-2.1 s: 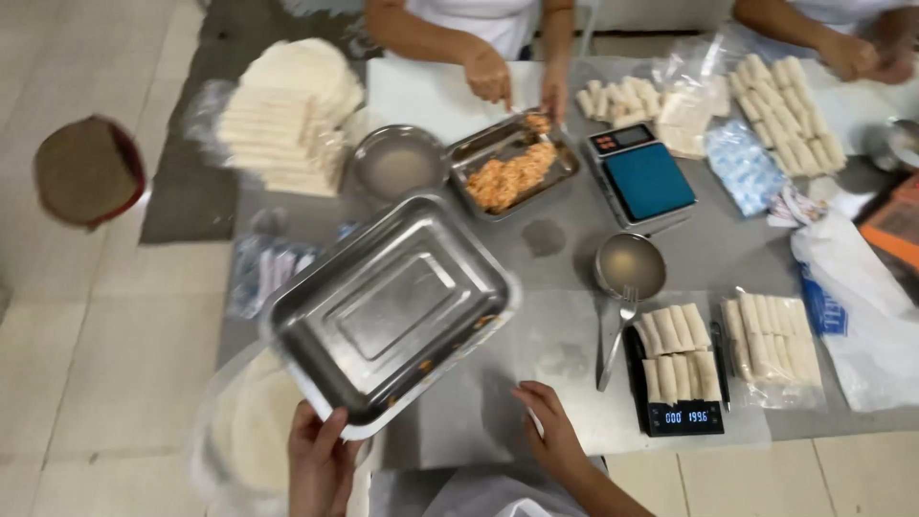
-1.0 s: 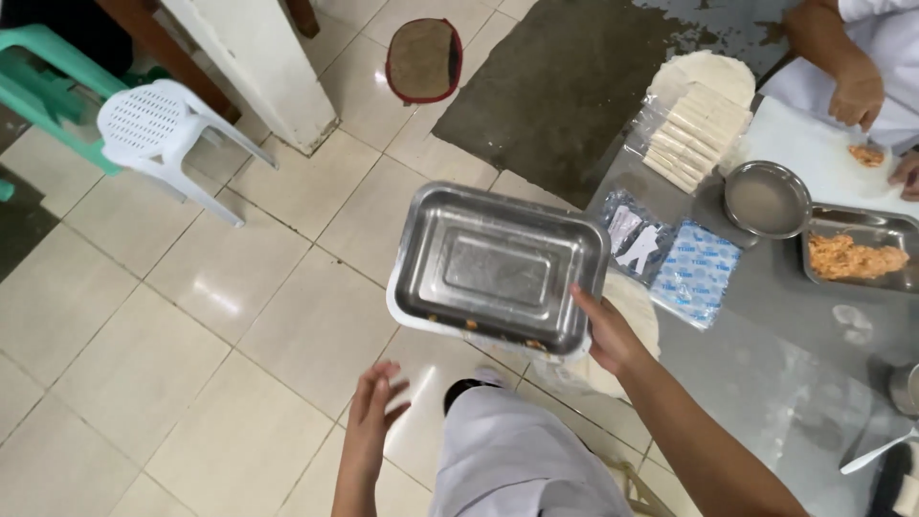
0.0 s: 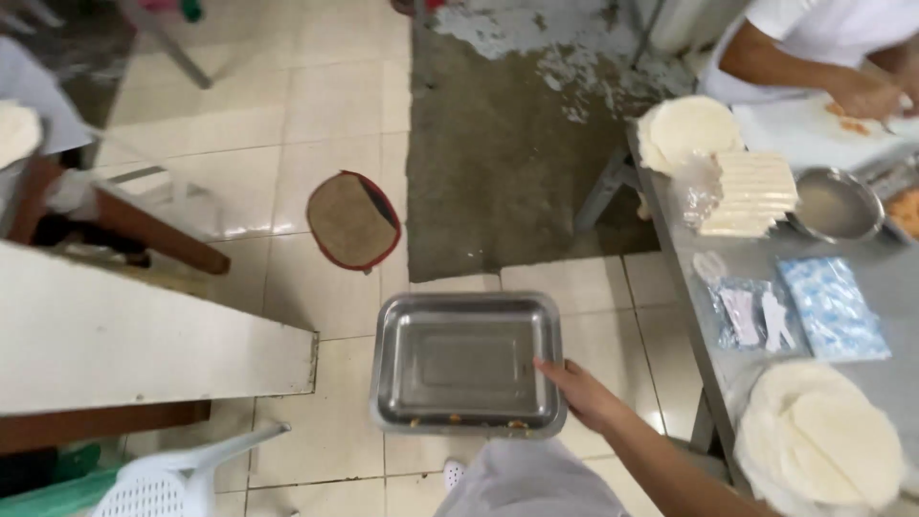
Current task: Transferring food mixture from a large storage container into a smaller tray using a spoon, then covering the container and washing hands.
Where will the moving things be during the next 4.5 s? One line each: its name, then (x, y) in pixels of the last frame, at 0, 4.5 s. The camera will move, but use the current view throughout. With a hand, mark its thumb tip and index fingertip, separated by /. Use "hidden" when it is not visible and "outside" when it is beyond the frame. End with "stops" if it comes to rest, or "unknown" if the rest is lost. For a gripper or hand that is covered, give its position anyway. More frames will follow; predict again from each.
small steel tray: (468, 363) outside
left hand: (319, 483)/(327, 476) outside
right hand: (536, 357)/(523, 362) outside

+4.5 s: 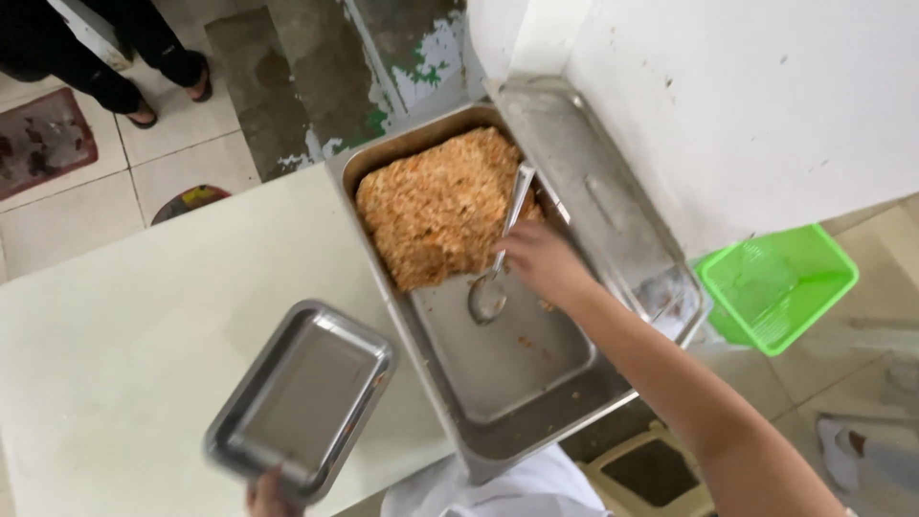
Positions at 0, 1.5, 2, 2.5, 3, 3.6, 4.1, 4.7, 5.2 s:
small steel tray: (302, 401) (309, 367) (309, 367) (309, 367) (309, 367) (309, 367) (320, 365) stops
metal serving spoon: (504, 247) (505, 264) (498, 300) (512, 271) (532, 324) (465, 334) (389, 337) (539, 344) (468, 332)
left hand: (279, 458)/(265, 453) (419, 337)/(394, 314) (409, 341)/(383, 318) (407, 339)/(383, 322) (403, 339)/(381, 318) (397, 344)/(382, 321) (296, 435)/(273, 422) (421, 401)/(397, 359) (437, 405)/(407, 360)
right hand: (517, 248)/(500, 245) (498, 281)/(497, 283) (495, 310)/(485, 305) (510, 272)/(512, 273) (535, 341)/(530, 331) (465, 339)/(449, 319) (421, 358)/(380, 328) (546, 363)/(529, 342) (463, 333)/(453, 321)

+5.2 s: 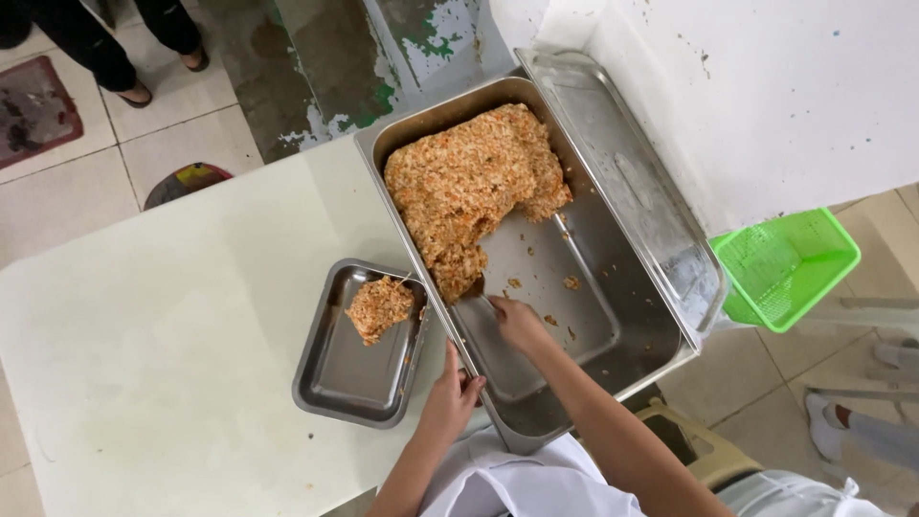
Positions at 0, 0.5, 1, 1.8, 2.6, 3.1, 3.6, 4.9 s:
metal serving spoon: (504, 310) (507, 307) (444, 318) (474, 278) (489, 310) (487, 308) (422, 334) (469, 212)
left hand: (482, 381)/(448, 337) (475, 387)/(448, 344) (378, 422)/(383, 405) (456, 332)/(422, 297) (461, 336)/(428, 299) (409, 370)/(390, 342) (330, 407)/(320, 396) (459, 321)/(424, 296)
right hand: (499, 312)/(487, 299) (506, 318)/(494, 296) (475, 328)/(433, 306) (480, 291)/(469, 283) (491, 308)/(474, 294) (478, 305)/(463, 278) (438, 361)/(404, 313) (481, 234)/(462, 208)

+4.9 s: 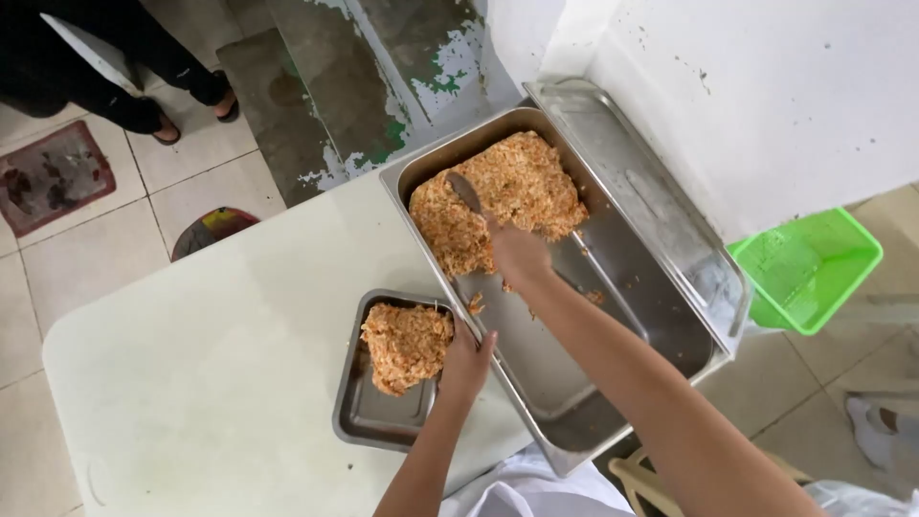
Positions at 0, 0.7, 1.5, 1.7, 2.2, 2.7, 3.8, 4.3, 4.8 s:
metal serving spoon: (495, 230) (516, 277) (539, 291) (555, 305) (577, 288) (510, 305) (448, 359) (445, 411) (442, 422)
left hand: (491, 336)/(454, 315) (488, 344)/(452, 324) (497, 339)/(477, 330) (498, 339)/(471, 325) (488, 337)/(447, 314) (480, 344)/(445, 318) (344, 428)/(342, 417) stops
right hand: (510, 250)/(488, 226) (526, 297)/(509, 281) (545, 302)/(539, 303) (564, 319)/(540, 300) (582, 317)/(568, 284) (512, 312)/(494, 298) (487, 389)/(438, 357) (474, 441)/(442, 394) (468, 454)/(426, 405)

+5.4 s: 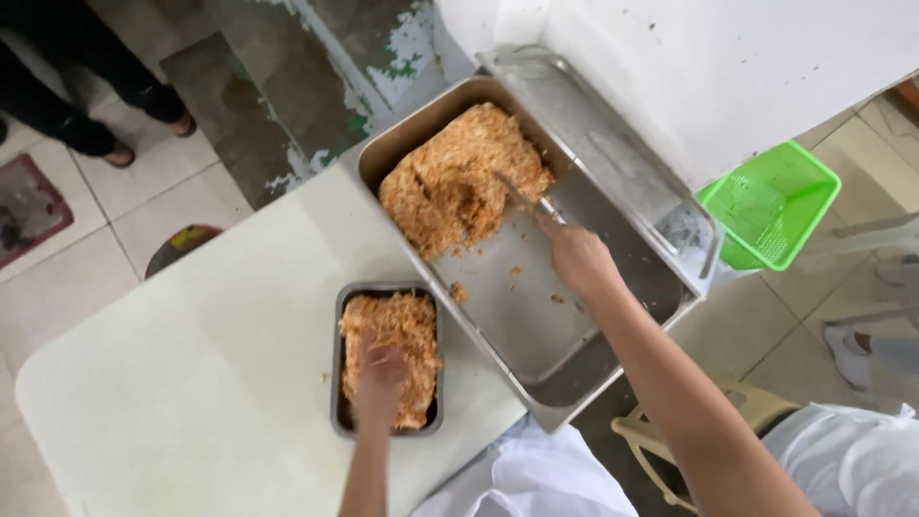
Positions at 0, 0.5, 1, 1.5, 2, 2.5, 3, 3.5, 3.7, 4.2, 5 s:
metal serving spoon: (549, 215) (527, 198) (509, 275) (577, 310) (492, 295) (505, 302) (469, 351) (447, 371) (444, 380) (423, 347) (549, 234)
left hand: (393, 364)/(371, 335) (463, 319)/(425, 291) (460, 316)/(420, 297) (466, 316)/(426, 293) (462, 327)/(425, 304) (455, 332)/(421, 312) (335, 430)/(330, 412) (346, 438)/(336, 418) (350, 437)/(339, 418) (353, 433)/(347, 424) (478, 344)/(435, 311)
right hand: (566, 251)/(532, 218) (524, 207)/(522, 214) (516, 284)/(515, 292) (578, 317)/(565, 306) (495, 305)/(478, 288) (504, 307)/(493, 307) (469, 374)/(456, 341) (462, 402)/(445, 365) (467, 422)/(441, 378) (435, 379)/(414, 340) (548, 253)/(541, 242)

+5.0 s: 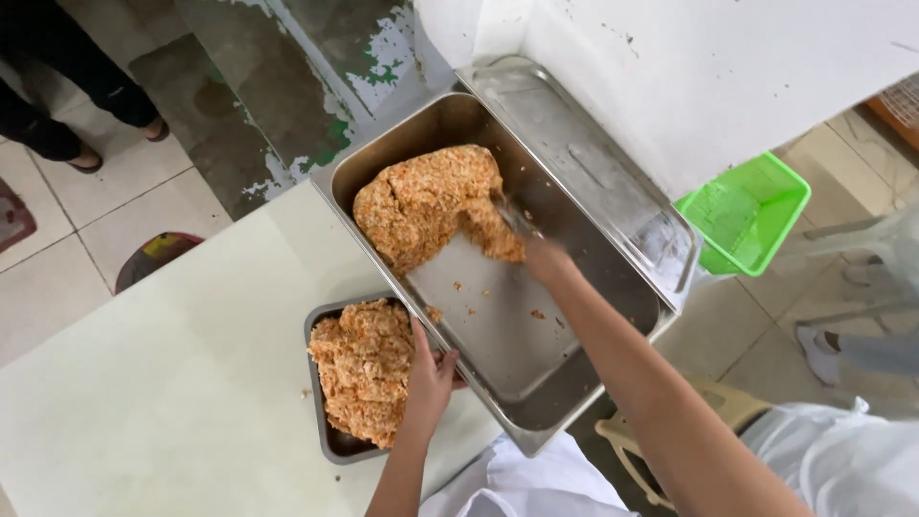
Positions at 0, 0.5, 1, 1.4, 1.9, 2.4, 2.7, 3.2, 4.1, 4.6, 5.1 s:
metal serving spoon: (528, 238) (501, 251) (565, 302) (536, 313) (465, 316) (489, 314) (446, 385) (429, 424) (397, 428) (416, 438) (413, 414)
left hand: (456, 354)/(412, 321) (452, 351)/(407, 322) (449, 351)/(404, 322) (446, 351)/(405, 322) (448, 353)/(409, 328) (340, 420)/(332, 401) (326, 455)/(318, 436) (338, 452)/(330, 442) (335, 452)/(329, 438) (320, 465)/(331, 448) (340, 448)/(336, 437)
right hand: (528, 258)/(521, 246) (520, 278)/(494, 252) (570, 323)/(559, 300) (555, 326)/(529, 311) (471, 324)/(457, 311) (498, 332)/(481, 312) (476, 407)/(440, 383) (449, 449)/(421, 413) (418, 440)/(384, 425) (429, 441)/(390, 438) (418, 420)/(395, 422)

